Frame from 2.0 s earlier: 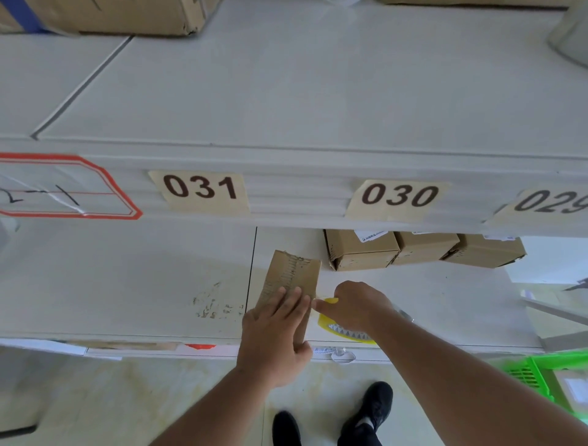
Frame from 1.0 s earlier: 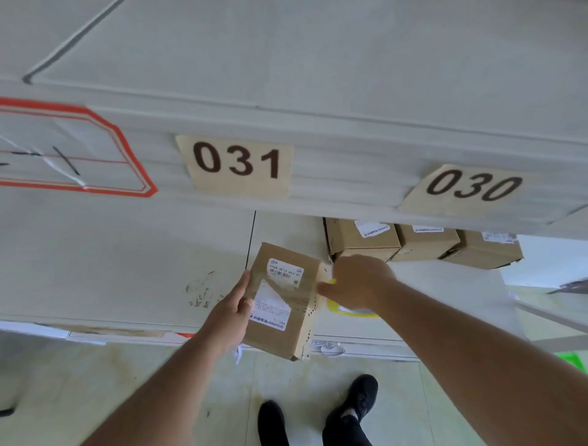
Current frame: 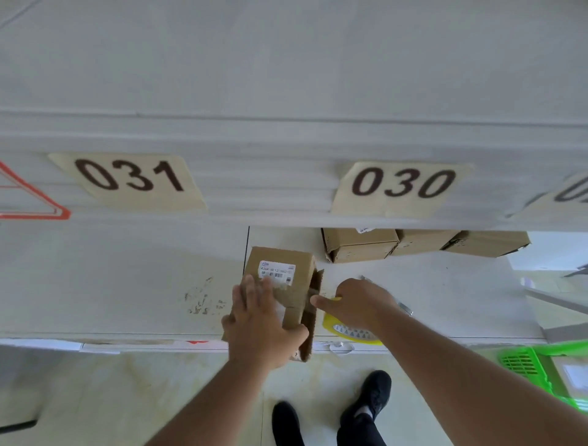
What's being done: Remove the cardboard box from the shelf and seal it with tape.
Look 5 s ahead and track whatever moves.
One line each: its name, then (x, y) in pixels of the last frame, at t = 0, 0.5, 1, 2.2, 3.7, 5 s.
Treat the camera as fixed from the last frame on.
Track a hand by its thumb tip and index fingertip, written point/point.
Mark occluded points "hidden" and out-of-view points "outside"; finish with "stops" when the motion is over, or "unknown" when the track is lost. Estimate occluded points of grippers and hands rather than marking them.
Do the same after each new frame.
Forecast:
small brown cardboard box: (280, 296) (269, 314) (256, 315) (268, 289) (293, 296) (325, 313)
yellow tape roll: (354, 325) (297, 297) (293, 299) (323, 314) (304, 299) (295, 318)
left hand: (302, 324)/(265, 275) (251, 309)/(249, 271) (271, 320)/(235, 270) (284, 338)/(279, 299) (298, 277)/(300, 282) (320, 291)/(314, 289)
right hand: (313, 294)/(341, 307) (255, 270)/(276, 270) (257, 274)/(281, 279) (298, 296)/(322, 306) (321, 298)/(328, 260) (313, 349)/(341, 275)

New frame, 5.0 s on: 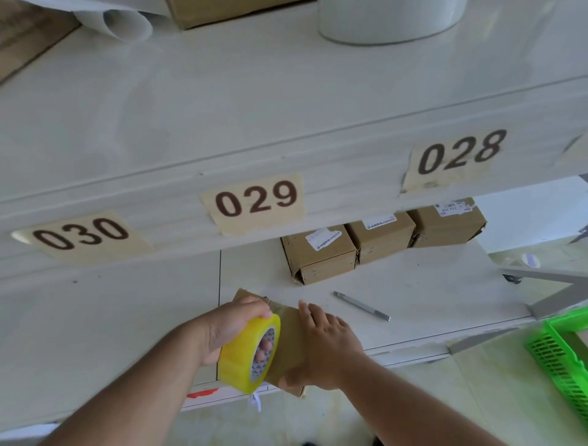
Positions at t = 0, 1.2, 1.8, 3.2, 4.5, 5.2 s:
small brown cardboard box: (280, 340) (281, 348) (281, 348) (275, 337) (286, 328) (286, 328)
yellow tape roll: (251, 352) (248, 361) (247, 365) (213, 366) (304, 435) (329, 439)
slim metal utility knife: (361, 306) (296, 317) (346, 310) (359, 324) stops
left hand: (272, 319)/(270, 318) (269, 324)/(268, 325) (266, 327)/(270, 325) (195, 327)/(205, 322) (269, 364)/(261, 341) (266, 399)/(273, 401)
right hand: (282, 380)/(303, 297) (305, 309)/(305, 318) (350, 303)/(354, 315) (296, 419)/(290, 369) (275, 390)/(273, 340) (309, 382)/(304, 376)

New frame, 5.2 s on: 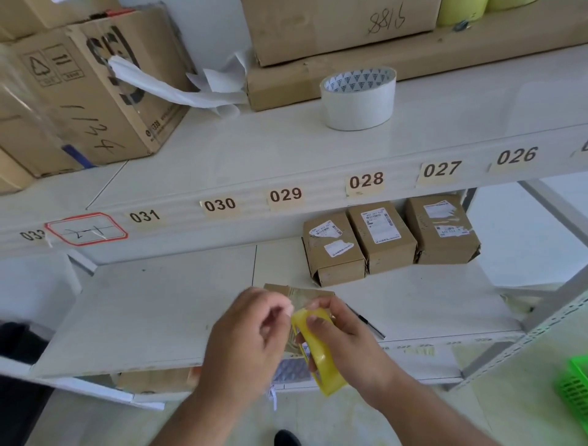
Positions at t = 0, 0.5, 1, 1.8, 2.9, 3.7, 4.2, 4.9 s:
small brown cardboard box: (296, 308) (296, 308) (296, 308) (296, 308) (296, 308) (291, 316) (293, 323) (300, 316)
yellow tape roll: (319, 351) (330, 346) (331, 347) (327, 344) (284, 325) (208, 325) stops
left hand: (283, 307)/(286, 308) (309, 295)/(310, 279) (311, 296)/(312, 288) (313, 302)/(306, 314) (297, 316)/(299, 330) (225, 335)/(222, 332) (273, 318)/(277, 328) (272, 317)/(281, 331)
right hand: (310, 317)/(307, 314) (309, 312)/(306, 309) (313, 316)/(307, 310) (314, 327)/(312, 299) (304, 300)/(296, 333) (318, 319)/(329, 304) (314, 320)/(327, 314) (275, 347)/(282, 329)

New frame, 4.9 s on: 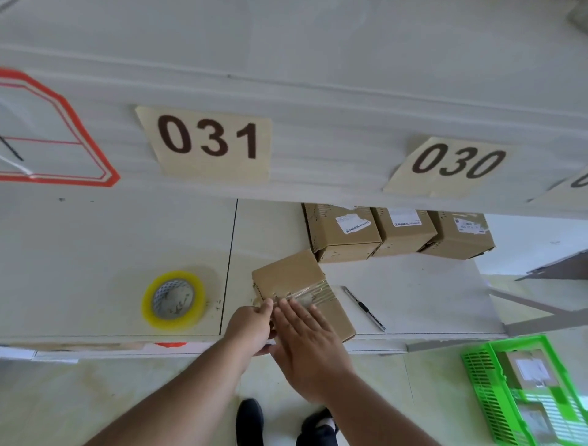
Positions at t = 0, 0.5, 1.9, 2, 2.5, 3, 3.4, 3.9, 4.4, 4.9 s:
small brown cardboard box: (301, 301) (295, 305) (294, 292) (292, 293) (291, 305) (304, 300) (303, 303) (296, 316) (296, 296) (287, 288)
left hand: (268, 298)/(276, 316) (268, 297)/(275, 315) (274, 291)/(279, 298) (274, 291)/(280, 298) (273, 293)/(279, 296) (266, 303)/(277, 307) (273, 306)/(281, 310) (267, 312)/(279, 316) (270, 285)/(252, 269) (274, 284)/(256, 269)
right hand: (275, 341)/(279, 315) (300, 296)/(327, 273) (276, 323)/(297, 302) (279, 313)/(299, 290) (312, 270)/(313, 289) (298, 310)/(288, 310) (284, 342)/(286, 315) (309, 285)/(320, 288) (287, 336)/(292, 307) (289, 278)/(313, 254)

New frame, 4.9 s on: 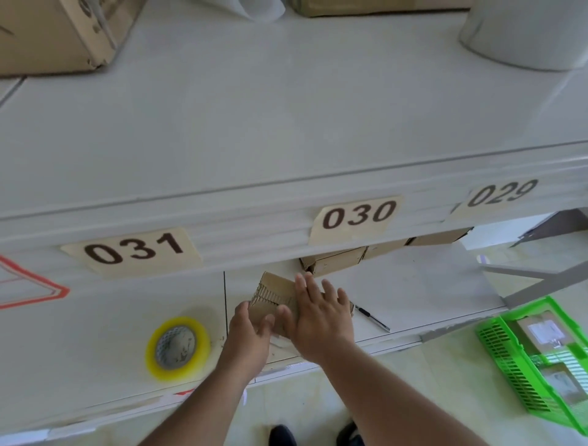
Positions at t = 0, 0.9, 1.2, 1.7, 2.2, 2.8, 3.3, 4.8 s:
small brown cardboard box: (285, 311) (296, 322) (296, 318) (298, 324) stops
yellow tape roll: (178, 349) (178, 349) (178, 349) (176, 344) (193, 367) (329, 388) (369, 380) (395, 305)
left hand: (270, 311)/(251, 300) (270, 335)/(255, 301) (271, 335)/(264, 304) (184, 366)/(187, 345) (202, 388)/(205, 380) (286, 384)/(300, 393) (289, 389)/(306, 408) (229, 321)/(234, 329)
right hand: (283, 303)/(302, 273) (337, 322)/(350, 293) (293, 355)/(291, 328) (299, 352)/(291, 331) (198, 405)/(192, 378) (329, 441)/(344, 423) (338, 389)/(374, 372) (362, 288)/(405, 295)

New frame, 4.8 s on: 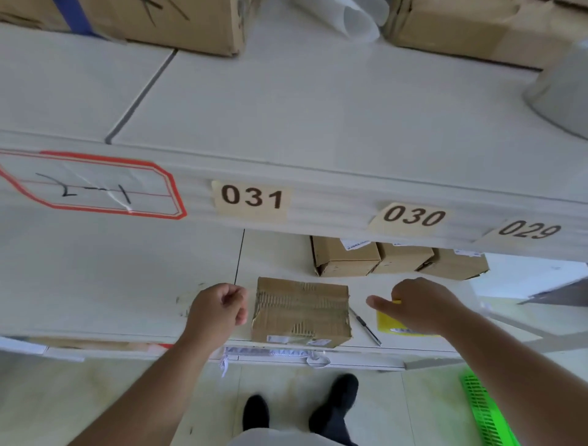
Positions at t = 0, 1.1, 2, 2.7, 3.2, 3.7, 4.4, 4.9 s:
small brown cardboard box: (301, 313) (301, 313) (302, 313) (297, 313) (295, 317) (303, 311) (293, 309) (294, 303)
yellow tape roll: (397, 318) (385, 319) (383, 321) (385, 325) (389, 324) (399, 321) (314, 289) (380, 304)
left hand: (242, 292)/(245, 300) (242, 299)/(246, 303) (279, 320)/(260, 289) (319, 360)/(317, 312) (339, 364)/(346, 317) (343, 337)/(354, 273) (277, 313)/(272, 261) (279, 313)/(274, 263)
right hand: (369, 295)/(407, 313) (352, 301)/(389, 314) (348, 303)/(385, 321) (349, 305)/(384, 322) (352, 303)/(383, 322) (356, 298)/(388, 319) (273, 274)/(296, 277) (338, 290)/(373, 298)

